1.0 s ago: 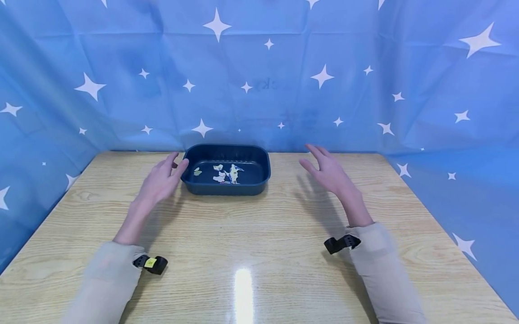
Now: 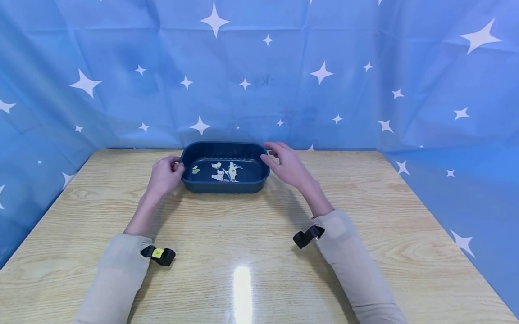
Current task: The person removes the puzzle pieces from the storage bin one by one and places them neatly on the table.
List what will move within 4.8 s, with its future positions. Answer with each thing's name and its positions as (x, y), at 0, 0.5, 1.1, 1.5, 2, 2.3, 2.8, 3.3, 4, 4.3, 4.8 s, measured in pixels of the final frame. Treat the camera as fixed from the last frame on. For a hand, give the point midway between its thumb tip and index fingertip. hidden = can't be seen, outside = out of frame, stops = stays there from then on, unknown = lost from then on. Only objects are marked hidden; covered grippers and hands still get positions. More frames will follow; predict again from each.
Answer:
large white, yellow and blue puzzle piece: (232, 171) (232, 171) (232, 171) (232, 171) (233, 173) (231, 168) (235, 159) (260, 151) (284, 162) (286, 169) (288, 171)
left hand: (187, 163) (189, 168) (193, 171) stops
right hand: (268, 150) (261, 154) (246, 166) (243, 172) (239, 171) (240, 161) (245, 150) (269, 140) (294, 154) (297, 163) (303, 162)

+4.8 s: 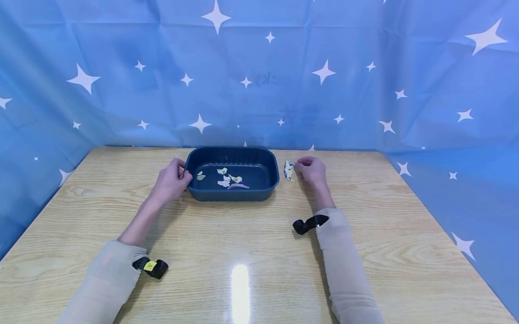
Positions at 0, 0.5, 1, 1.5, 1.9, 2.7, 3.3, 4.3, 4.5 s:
right hand: (304, 162) (302, 158) (288, 146) (263, 149) (245, 162) (241, 178) stops

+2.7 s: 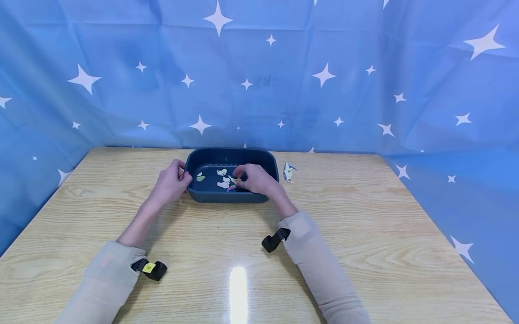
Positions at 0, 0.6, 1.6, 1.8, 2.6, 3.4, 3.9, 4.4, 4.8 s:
small pale yellow puzzle piece: (237, 181) (238, 182) (240, 183) (238, 181) (243, 162) (287, 156) (299, 170) (302, 175) (300, 177)
right hand: (240, 180) (242, 179) (246, 182) (244, 179) (250, 158) (294, 152) (308, 169) (311, 177) (311, 176)

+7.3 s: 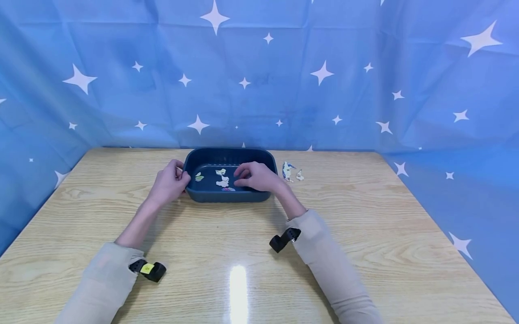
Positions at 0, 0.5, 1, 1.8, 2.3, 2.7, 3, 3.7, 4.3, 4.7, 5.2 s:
curved purple puzzle piece: hidden (233, 190) (235, 189) (230, 167) (250, 151) (277, 148) (295, 150) (309, 168) (306, 172) stops
right hand: (240, 181) (241, 191) (242, 191) (243, 173) (262, 159) (288, 155) (304, 158) (319, 172) (319, 176) (318, 169) (305, 160)

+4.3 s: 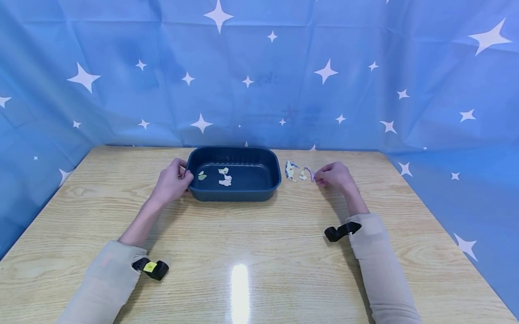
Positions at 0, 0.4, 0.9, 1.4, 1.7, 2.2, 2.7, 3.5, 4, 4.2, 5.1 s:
right hand: (323, 176) (321, 169) (308, 159) (277, 161) (259, 170) (238, 185) (237, 190) (237, 191) (242, 192) (237, 191) (230, 193)

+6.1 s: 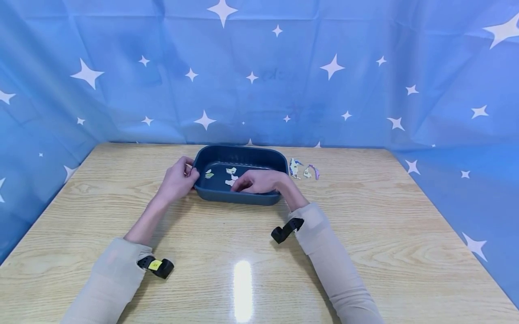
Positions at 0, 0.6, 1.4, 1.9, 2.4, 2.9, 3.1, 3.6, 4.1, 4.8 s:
small pink-purple puzzle piece: (234, 190) (239, 181) (263, 162) (292, 161) (314, 164) (324, 175) stops
right hand: (240, 195) (243, 177) (269, 159) (299, 159) (321, 160) (333, 170) (333, 171) (336, 166) (318, 157) (280, 162)

